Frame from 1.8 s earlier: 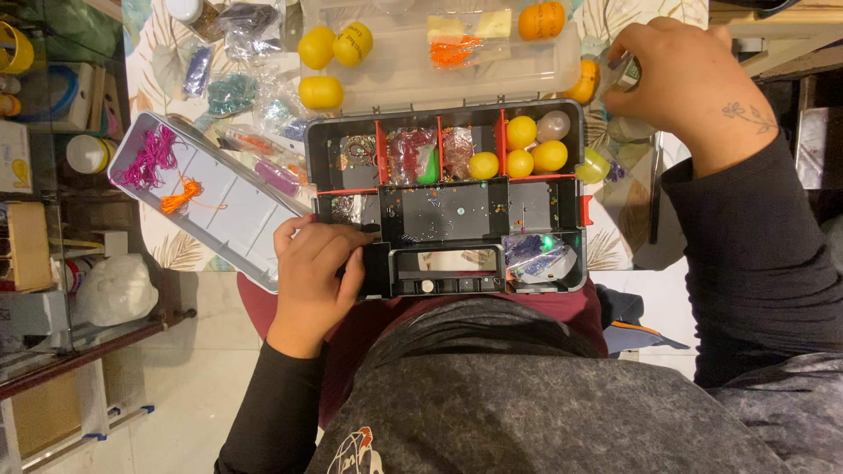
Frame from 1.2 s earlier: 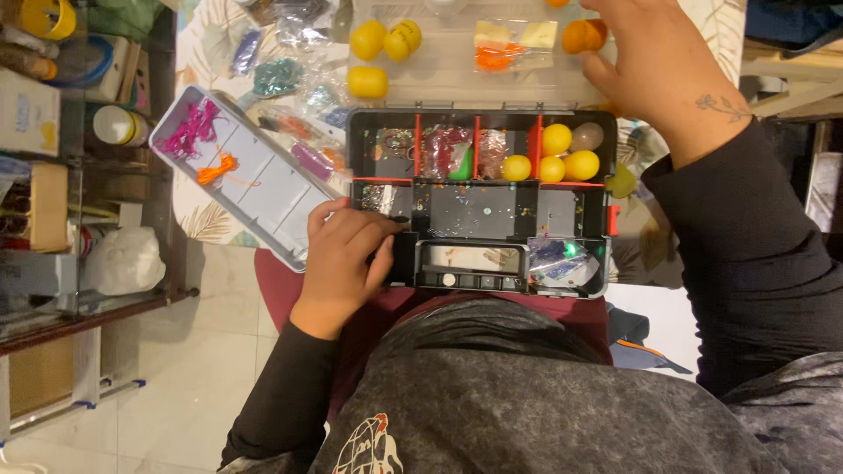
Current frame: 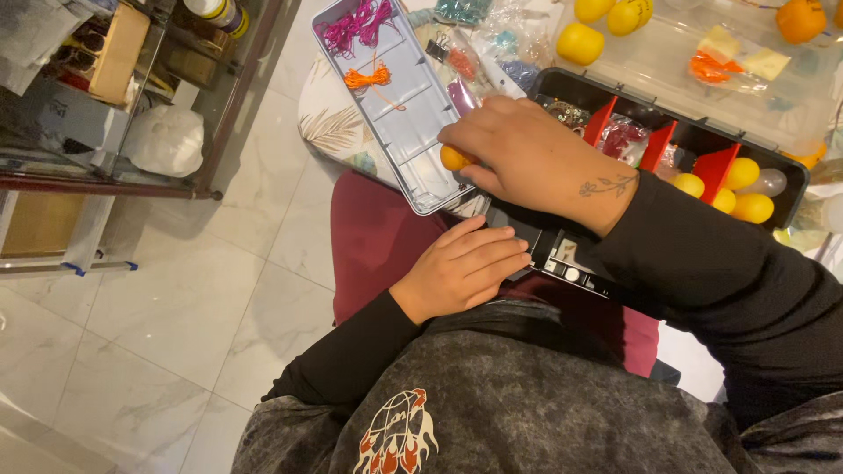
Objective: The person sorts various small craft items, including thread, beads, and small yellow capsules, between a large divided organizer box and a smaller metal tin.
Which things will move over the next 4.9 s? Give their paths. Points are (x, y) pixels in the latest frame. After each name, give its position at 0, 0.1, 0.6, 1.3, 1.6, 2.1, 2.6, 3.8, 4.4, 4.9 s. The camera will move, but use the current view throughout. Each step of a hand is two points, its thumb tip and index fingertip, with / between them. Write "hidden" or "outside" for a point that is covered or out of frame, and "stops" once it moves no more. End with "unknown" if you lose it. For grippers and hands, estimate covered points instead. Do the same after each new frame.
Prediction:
plain orange capsule: (809, 154) (809, 154) (809, 154) (809, 154) (809, 154) (809, 154) hidden (559, 166) (392, 179) (398, 163)
translucent yellow-green capsule: (778, 237) (778, 237) (778, 237) (778, 237) (775, 240) (771, 243) outside (712, 218) (460, 173) (424, 150)
left hand: (505, 273)/(529, 257) (490, 271)/(511, 253) (428, 183)/(424, 159) (551, 221)/(562, 190) (609, 249)/(625, 207) (663, 260)/(692, 217) (800, 163)/(808, 142) (549, 196)/(567, 143) (408, 201)/(386, 161) (397, 175)/(402, 142)
right hand: (465, 170)/(449, 139) (461, 173)/(444, 140) (462, 169)/(445, 140) (585, 132)/(585, 103) (774, 228)/(771, 206) (760, 262)/(775, 220) outside (680, 236)/(716, 184) (467, 199)/(451, 155) (430, 167)/(415, 136)

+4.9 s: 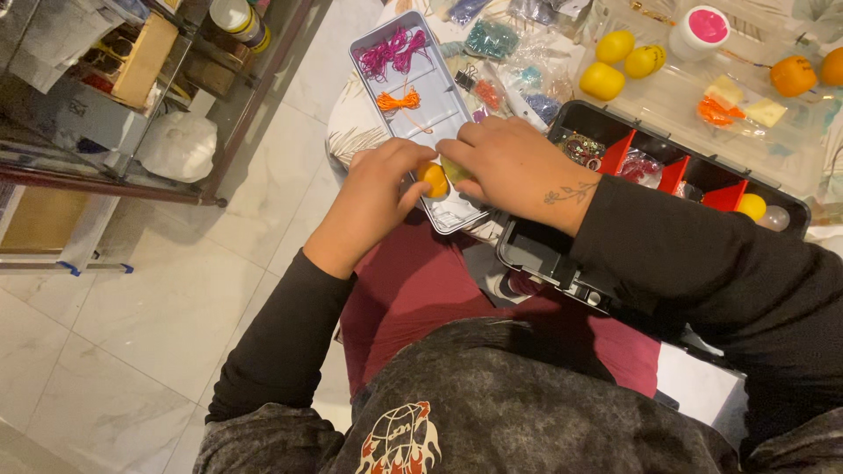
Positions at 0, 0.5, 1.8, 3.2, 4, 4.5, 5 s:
pale blue divided tray: (419, 121) (419, 121) (402, 135) (395, 163) stops
pale blue metal tin: (419, 125) (419, 125) (402, 137) (395, 166) stops
plain orange capsule: hidden (472, 168) (435, 155) hidden hidden hidden hidden
plain orange capsule: (432, 179) (420, 156) (382, 159) (395, 184) (392, 195) stops
translucent yellow-green capsule: (456, 169) (444, 143) (405, 149) hidden hidden hidden hidden
left hand: (428, 191)/(436, 159) (424, 176)/(415, 141) (358, 126)/(349, 139) (403, 217)/(407, 212) (385, 209)/(365, 182) (335, 207)/(284, 172) (336, 207)/(283, 171)
right hand: (459, 185)/(447, 155) (462, 186)/(444, 136) (449, 142)/(439, 107) (386, 205)/(390, 108) (390, 220)/(373, 127) (391, 214)/(359, 134) (382, 210)/(354, 135)

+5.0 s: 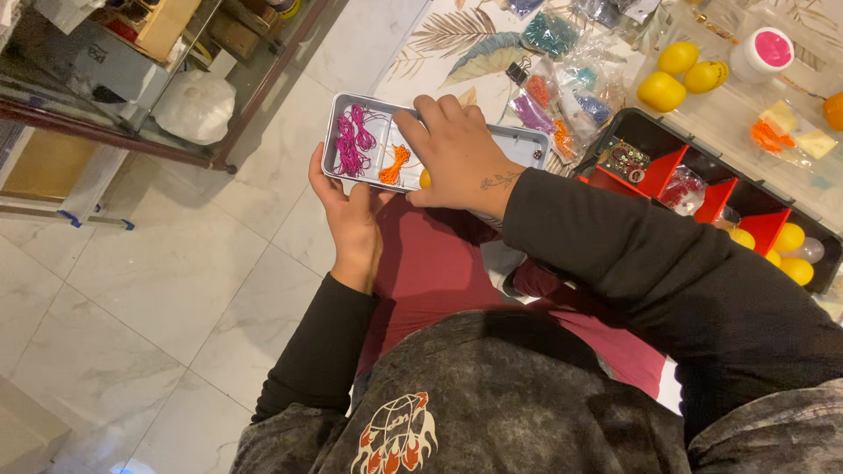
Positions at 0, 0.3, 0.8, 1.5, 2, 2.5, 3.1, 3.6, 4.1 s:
pale blue divided tray: (435, 153) (435, 151) (431, 167) (432, 163) (431, 161) (431, 161) (421, 154) (404, 152) (422, 104)
pale blue metal tin: (435, 155) (435, 154) (431, 168) (432, 165) (431, 163) (431, 164) (419, 178) (403, 202) (371, 194)
plain orange capsule: (427, 178) (428, 175) (422, 191) (426, 186) (425, 183) (425, 181) (419, 175) (400, 173) (417, 122)
left hand: (369, 189)/(318, 146) (366, 189)/(319, 142) (316, 150)/(334, 131) (318, 149)/(327, 122) (317, 147)/(328, 122) (320, 146)/(333, 127) (335, 160)/(333, 143) (328, 164)/(331, 148) (258, 175)/(263, 146)
right hand: (415, 198)/(398, 117) (415, 196)/(405, 129) (418, 214)/(403, 152) (421, 210)/(408, 149) (420, 209)/(407, 145) (418, 210)/(404, 140) (408, 206)/(390, 118) (387, 207)/(370, 107) (394, 151)/(411, 54)

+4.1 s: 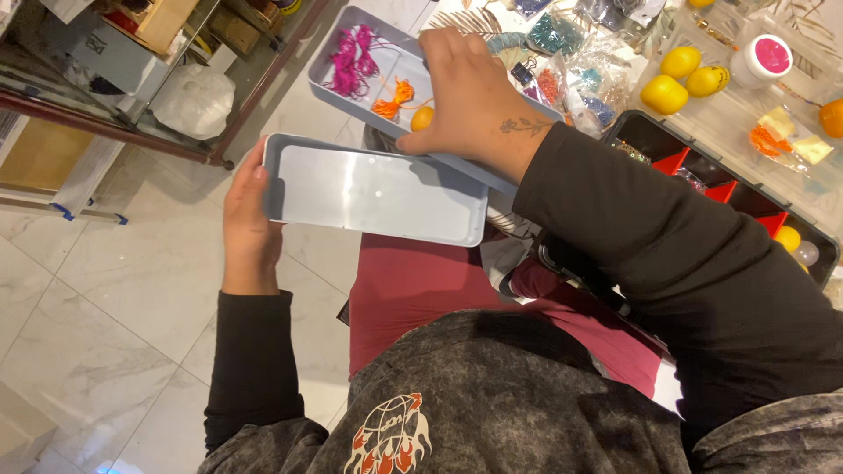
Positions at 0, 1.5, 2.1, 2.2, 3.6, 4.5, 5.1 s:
pale blue divided tray: (428, 103) (481, 89) (496, 77) stops
pale blue metal tin: (375, 191) (439, 166) (454, 151) stops
plain orange capsule: (423, 120) (478, 111) (492, 93) stops
translucent yellow-green capsule: hidden (504, 85) (515, 70) stops
plain yellow capsule: (664, 95) (664, 95) (664, 95) (664, 95) (664, 95) (653, 68) (596, 89)
plain yellow capsule: (680, 62) (680, 62) (680, 62) (680, 62) (699, 67) (691, 46) (545, 130)
yellow capsule with handwriting: (707, 80) (707, 80) (707, 80) (707, 80) (707, 80) (708, 102) (563, 130)
left hand: (264, 169)/(269, 140) (355, 110)/(366, 86) (372, 82)/(389, 47) (376, 75)/(392, 40) (684, 109)/(714, 27) (673, 75)/(701, 26) (538, 144)/(557, 116)
right hand: (402, 148)/(421, 51) (500, 191)/(528, 171) (548, 163)/(537, 183) (550, 162)/(538, 181) (720, 148)/(746, 103) (693, 122)/(705, 87) (562, 144)/(561, 114)

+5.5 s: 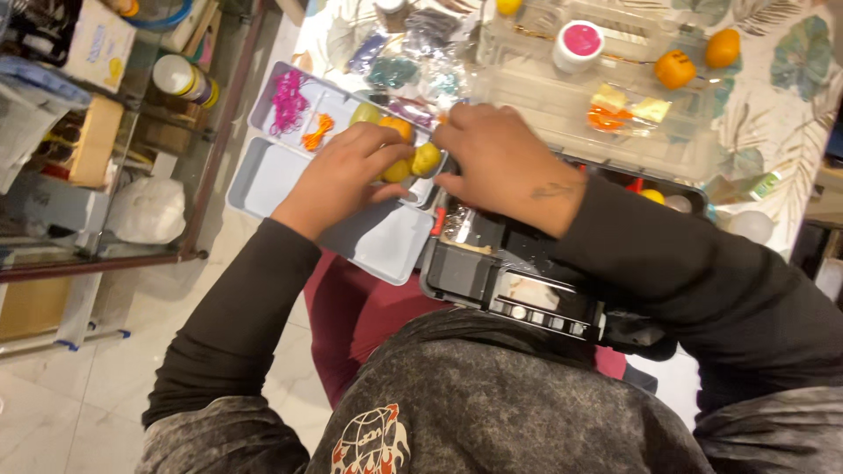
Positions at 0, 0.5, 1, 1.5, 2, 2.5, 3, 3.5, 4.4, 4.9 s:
plain yellow capsule: (399, 142) (372, 165) stops
orange capsule with handwriting: (674, 70) (673, 69) (631, 135) (608, 269) (597, 281) (582, 287) (574, 285) (563, 273) (569, 302) (566, 310)
left hand: (410, 194)/(410, 154) (522, 167)/(532, 149) (586, 180)/(606, 131) (610, 293)/(643, 216) (597, 315)/(601, 252) (583, 323)/(578, 260) (562, 303)/(588, 270) (582, 298)/(577, 265) (565, 313)/(570, 293) (574, 311)/(568, 310)
right hand: (446, 178)/(444, 144) (671, 77)/(689, 39) (626, 154)/(654, 112) (600, 280)/(628, 234) (589, 295)/(615, 248) (572, 308)/(593, 258) (560, 298)/(588, 261) (581, 291)/(579, 252) (552, 307)/(575, 291) (552, 309)/(564, 291)

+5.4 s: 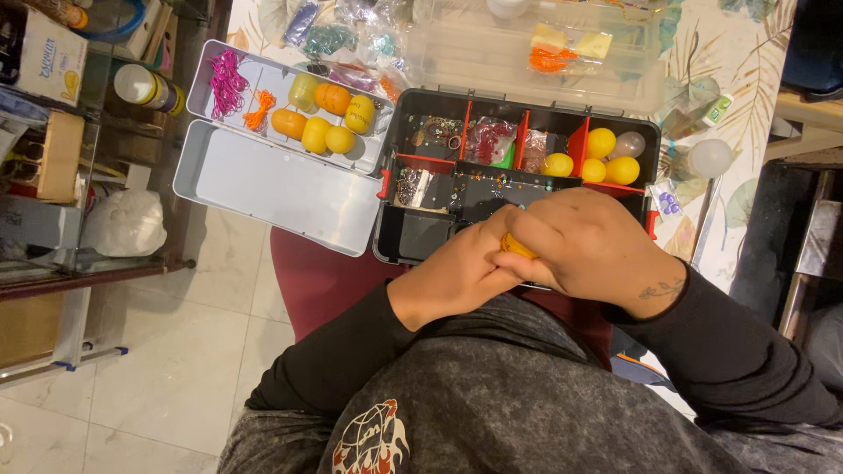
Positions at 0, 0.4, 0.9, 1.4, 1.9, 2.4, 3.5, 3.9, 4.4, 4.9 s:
orange capsule with handwriting: (519, 245) (509, 237) (520, 226) (517, 219) (517, 214) (523, 216) (536, 225) (535, 217) stops
left hand: (525, 261)/(522, 250) (529, 244)/(523, 235) (535, 242)/(531, 220) (537, 241)/(534, 208) (535, 237)/(529, 203) (535, 234)/(525, 213) (541, 256)/(547, 213) (531, 248)/(546, 192) (537, 237)/(542, 159) (539, 247)/(548, 199)
right hand: (501, 257)/(509, 223) (482, 251)/(510, 218) (490, 242)/(520, 211) (488, 234)/(516, 205) (496, 222)/(525, 203) (501, 222)/(530, 207) (541, 219)/(542, 195) (575, 186)/(557, 182) (572, 163)/(563, 163) (568, 188)/(562, 166)

